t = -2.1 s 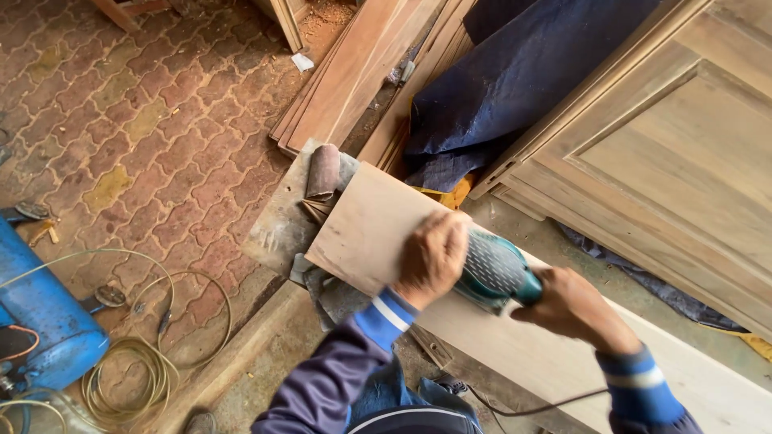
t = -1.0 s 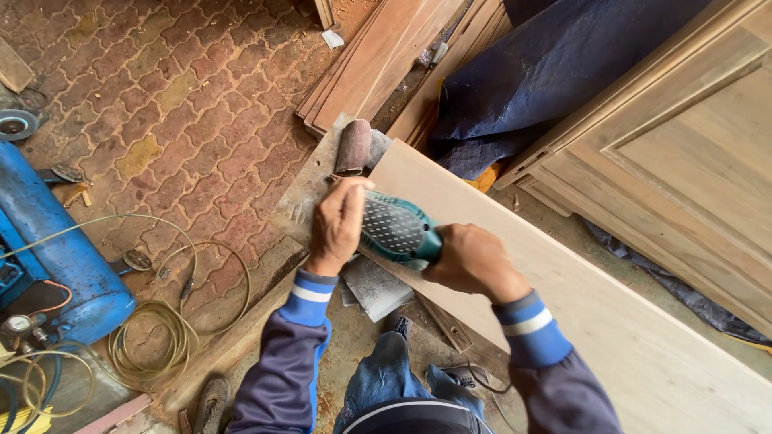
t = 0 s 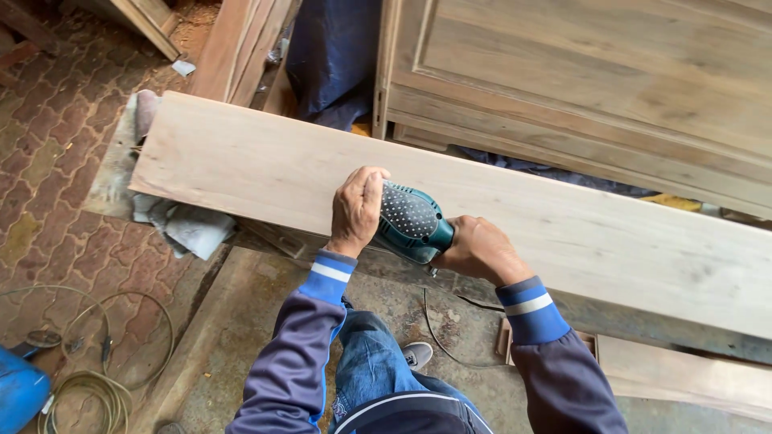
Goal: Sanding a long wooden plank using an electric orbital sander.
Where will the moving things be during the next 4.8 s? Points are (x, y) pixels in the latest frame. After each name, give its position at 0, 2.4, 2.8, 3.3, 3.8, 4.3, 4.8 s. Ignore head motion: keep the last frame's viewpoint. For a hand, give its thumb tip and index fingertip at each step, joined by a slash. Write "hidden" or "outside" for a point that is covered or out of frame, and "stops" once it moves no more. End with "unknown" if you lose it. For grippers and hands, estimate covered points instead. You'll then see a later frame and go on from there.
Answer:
teal electric orbital sander: (405, 219) outside outside outside outside outside outside
left hand: (372, 172)/(383, 175) outside/(669, 409) outside outside outside outside outside
right hand: (433, 262)/(441, 244) outside outside outside outside outside outside

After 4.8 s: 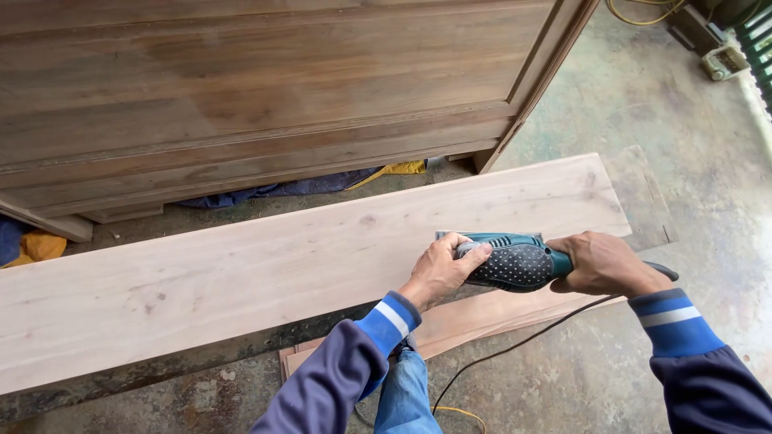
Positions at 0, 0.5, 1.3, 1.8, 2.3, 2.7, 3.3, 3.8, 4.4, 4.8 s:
teal electric orbital sander: (509, 262) (510, 226) (391, 253) (296, 283) (376, 274) (460, 260) (393, 268) (268, 304) (221, 326) (331, 306)
left hand: (488, 249)/(474, 252) (501, 202)/(472, 229) (364, 232)/(356, 262) (259, 260)/(273, 263) (342, 248)/(349, 278) (425, 235)/(426, 267) (352, 248)/(360, 262) (221, 285)/(241, 306) (174, 302)/(174, 340) (289, 277)/(303, 302)
right hand: (556, 288)/(548, 261) (544, 248)/(540, 230) (435, 267)/(432, 249) (354, 285)/(347, 269) (426, 284)/(412, 264) (504, 272)/(492, 259) (437, 281)/(423, 260) (325, 305)/(310, 284) (277, 333)/(270, 311) (376, 321)/(367, 297)

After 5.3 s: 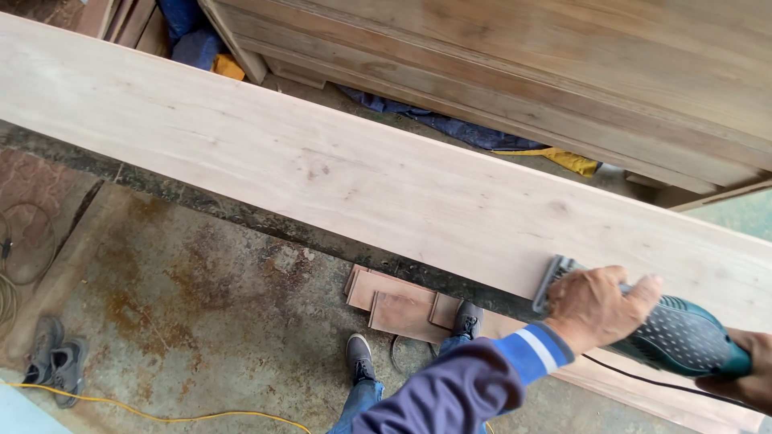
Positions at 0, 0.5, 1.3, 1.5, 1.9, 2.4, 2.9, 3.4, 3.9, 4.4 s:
teal electric orbital sander: (671, 334) (614, 291) (330, 201) (323, 204) (386, 240) (603, 299) outside outside outside outside
left hand: (655, 281)/(612, 306) (587, 239)/(556, 268) (295, 153)/(309, 175) (285, 152)/(285, 187) (353, 184)/(352, 209) (597, 239)/(567, 253) outside/(740, 289) outside outside outside/(749, 282)
right hand: (694, 382)/(690, 351) (652, 340)/(649, 318) (381, 250)/(385, 218) (377, 252)/(384, 217) (434, 287)/(436, 255) (648, 351)/(643, 320) outside outside outside outside

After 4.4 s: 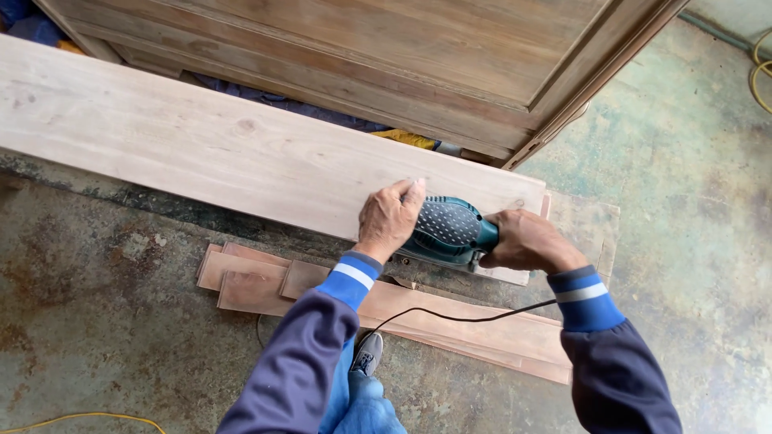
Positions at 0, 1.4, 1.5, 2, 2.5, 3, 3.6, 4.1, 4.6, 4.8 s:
teal electric orbital sander: (443, 228) (355, 191) (337, 186) (392, 211) (532, 259) (464, 237) (282, 201) (408, 212) (532, 225) (517, 213)
left hand: (423, 182)/(418, 201) (329, 147)/(328, 176) (311, 139)/(311, 169) (366, 165)/(360, 194) (523, 220)/(503, 231) (443, 199)/(432, 213) (252, 161)/(263, 181) (381, 168)/(381, 190) (518, 174)/(505, 189) (501, 162)/(489, 178)
right hand: (484, 264)/(477, 237) (392, 224)/(397, 206) (376, 218)/(381, 201) (429, 244)/(426, 223) (560, 296)/(564, 283) (491, 271)/(494, 252) (338, 222)/(336, 210) (446, 245)/(442, 223) (552, 260)/(565, 253) (542, 250)/(550, 240)

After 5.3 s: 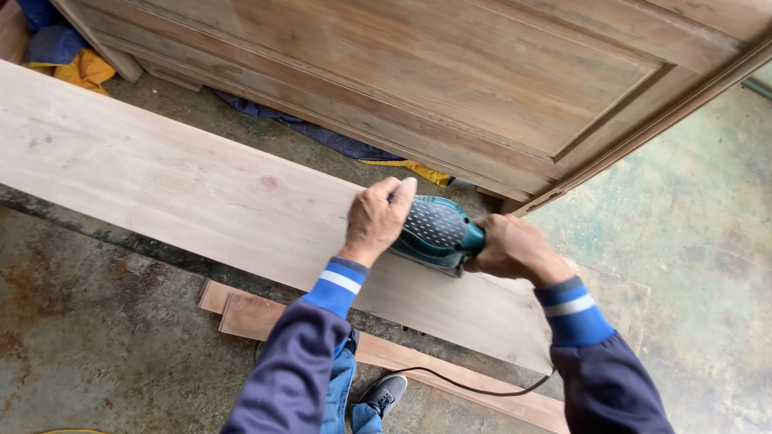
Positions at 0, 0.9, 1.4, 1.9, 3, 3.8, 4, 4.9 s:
teal electric orbital sander: (431, 229) (543, 264) (612, 285) (514, 254) (238, 187) (520, 264) (563, 292) (403, 255)
left hand: (410, 181)/(405, 203) (524, 213)/(513, 233) (598, 236)/(579, 249) (493, 204)/(484, 222) (204, 134)/(219, 153) (511, 216)/(491, 222) (555, 253)/(527, 252) (380, 212)/(379, 216)
right hand: (468, 267)/(470, 247) (571, 305)/(572, 285) (630, 327)/(643, 315) (540, 295)/(551, 280) (298, 215)/(307, 206) (540, 313)/(546, 295) (582, 343)/(594, 327) (440, 300)/(440, 273)

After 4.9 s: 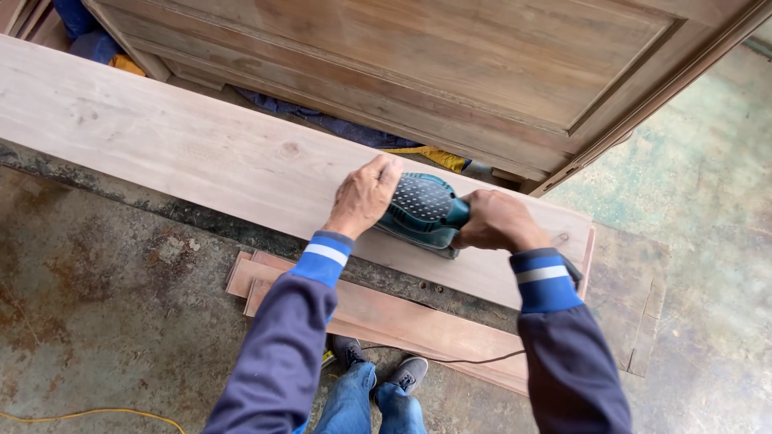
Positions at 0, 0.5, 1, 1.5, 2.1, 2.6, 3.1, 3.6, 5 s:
teal electric orbital sander: (419, 206) (342, 212) (485, 253) (603, 295) (438, 246) (317, 210) (383, 232) (549, 287) (252, 220)
left hand: (396, 161)/(394, 170) (320, 165)/(327, 179) (464, 213)/(454, 230) (585, 257)/(574, 256) (411, 206)/(406, 223) (283, 166)/(290, 179) (349, 188)/(349, 200) (521, 246)/(514, 258) (214, 173)/(223, 200)
right hand: (456, 247)/(455, 224) (400, 243)/(392, 234) (519, 293)/(513, 263) (626, 336)/(636, 321) (472, 279)/(475, 261) (359, 245)/(362, 224) (420, 266)/(427, 248) (579, 325)/(587, 311) (290, 256)/(298, 234)

